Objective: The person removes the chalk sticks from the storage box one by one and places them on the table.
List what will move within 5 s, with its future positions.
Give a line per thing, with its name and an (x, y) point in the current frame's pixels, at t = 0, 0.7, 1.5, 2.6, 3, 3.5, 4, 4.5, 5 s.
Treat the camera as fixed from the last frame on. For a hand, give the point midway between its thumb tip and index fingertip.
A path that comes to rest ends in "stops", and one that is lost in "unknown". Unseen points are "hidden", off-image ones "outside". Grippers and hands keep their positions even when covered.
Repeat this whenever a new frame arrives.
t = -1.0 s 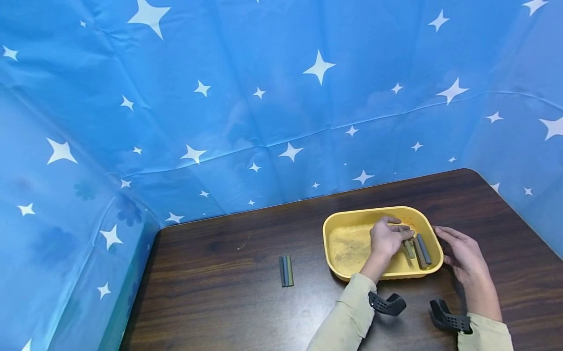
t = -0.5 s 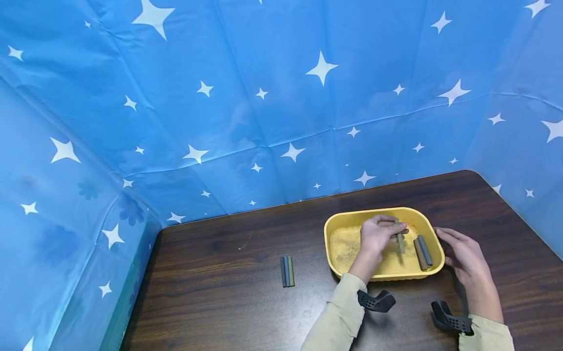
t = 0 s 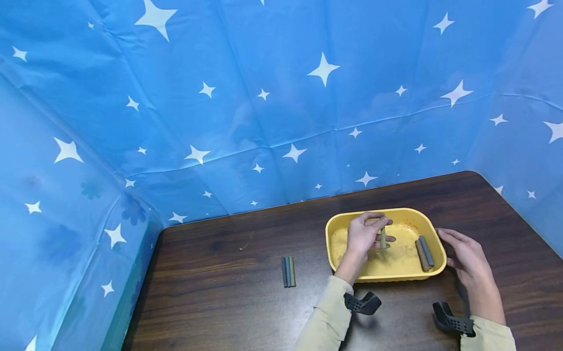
olive green chalk stick: (384, 237) (330, 230) (293, 243) (273, 270) (276, 272) (281, 272) (283, 271) (286, 260) (286, 263)
left hand: (373, 213) (323, 211) (286, 227) (266, 246) (270, 249) (272, 254) (278, 252) (284, 251) (283, 243)

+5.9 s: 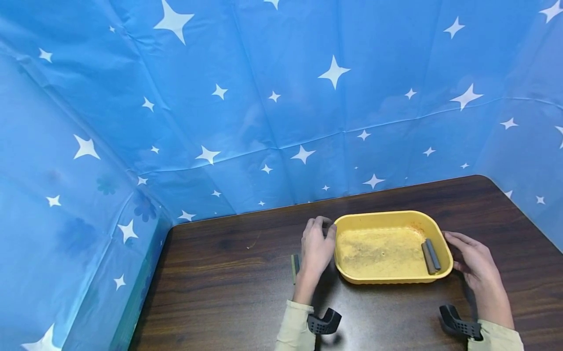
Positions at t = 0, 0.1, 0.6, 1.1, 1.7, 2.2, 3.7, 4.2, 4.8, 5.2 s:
tan brown chalk stick: hidden hidden hidden hidden hidden hidden (429, 256) (430, 256) (418, 257) (397, 246)
left hand: (324, 220) (332, 220) (365, 227) (381, 231) (398, 237) (404, 237) (416, 241) (416, 245) (403, 241) (383, 232)

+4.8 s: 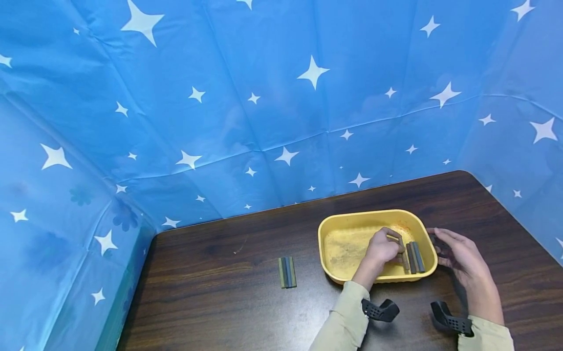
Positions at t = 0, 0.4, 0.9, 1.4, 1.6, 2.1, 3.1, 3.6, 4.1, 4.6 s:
tan brown chalk stick: (404, 254) (383, 245) (357, 240) (321, 246) (305, 247) (276, 260) (279, 272) stops
left hand: (388, 239) (368, 231) (344, 224) (309, 229) (293, 231) (266, 243) (272, 255) (273, 254) (274, 238) (310, 224)

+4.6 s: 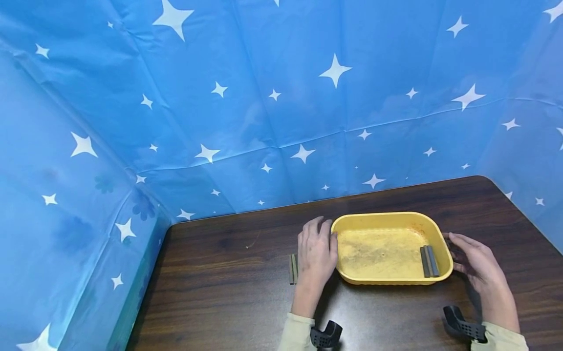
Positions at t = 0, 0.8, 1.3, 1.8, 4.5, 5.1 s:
blue-gray chalk stick: (429, 261) (429, 261) (429, 261) (429, 261) (427, 261) (402, 251)
left hand: (324, 223) (373, 226) (386, 230) (395, 231) (412, 247) (390, 234)

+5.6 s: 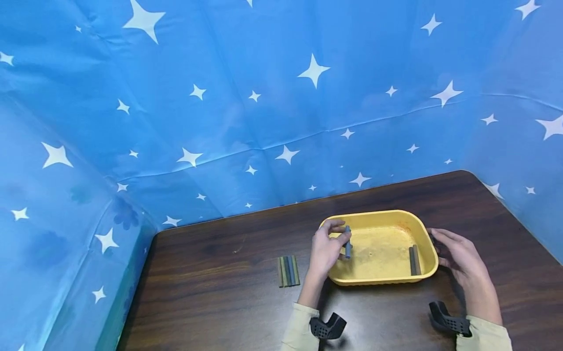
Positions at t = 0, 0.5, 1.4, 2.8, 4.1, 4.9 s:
blue-gray chalk stick: (347, 243) (309, 257) (264, 274) (277, 272) stops
left hand: (338, 223) (300, 236) (257, 256) (268, 246) (345, 231) (380, 237)

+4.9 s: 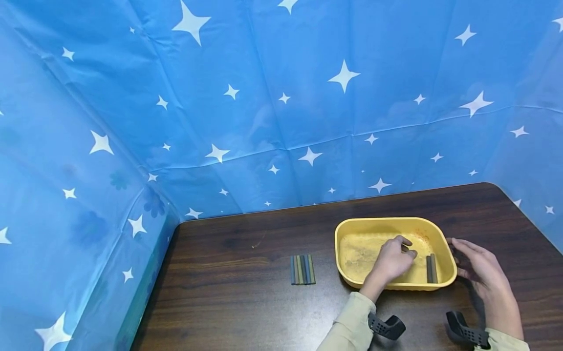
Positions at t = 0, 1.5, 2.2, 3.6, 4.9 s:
dark gray chalk stick: (429, 269) (432, 268) hidden (380, 247) (302, 251)
left hand: (399, 243) (417, 254) unknown

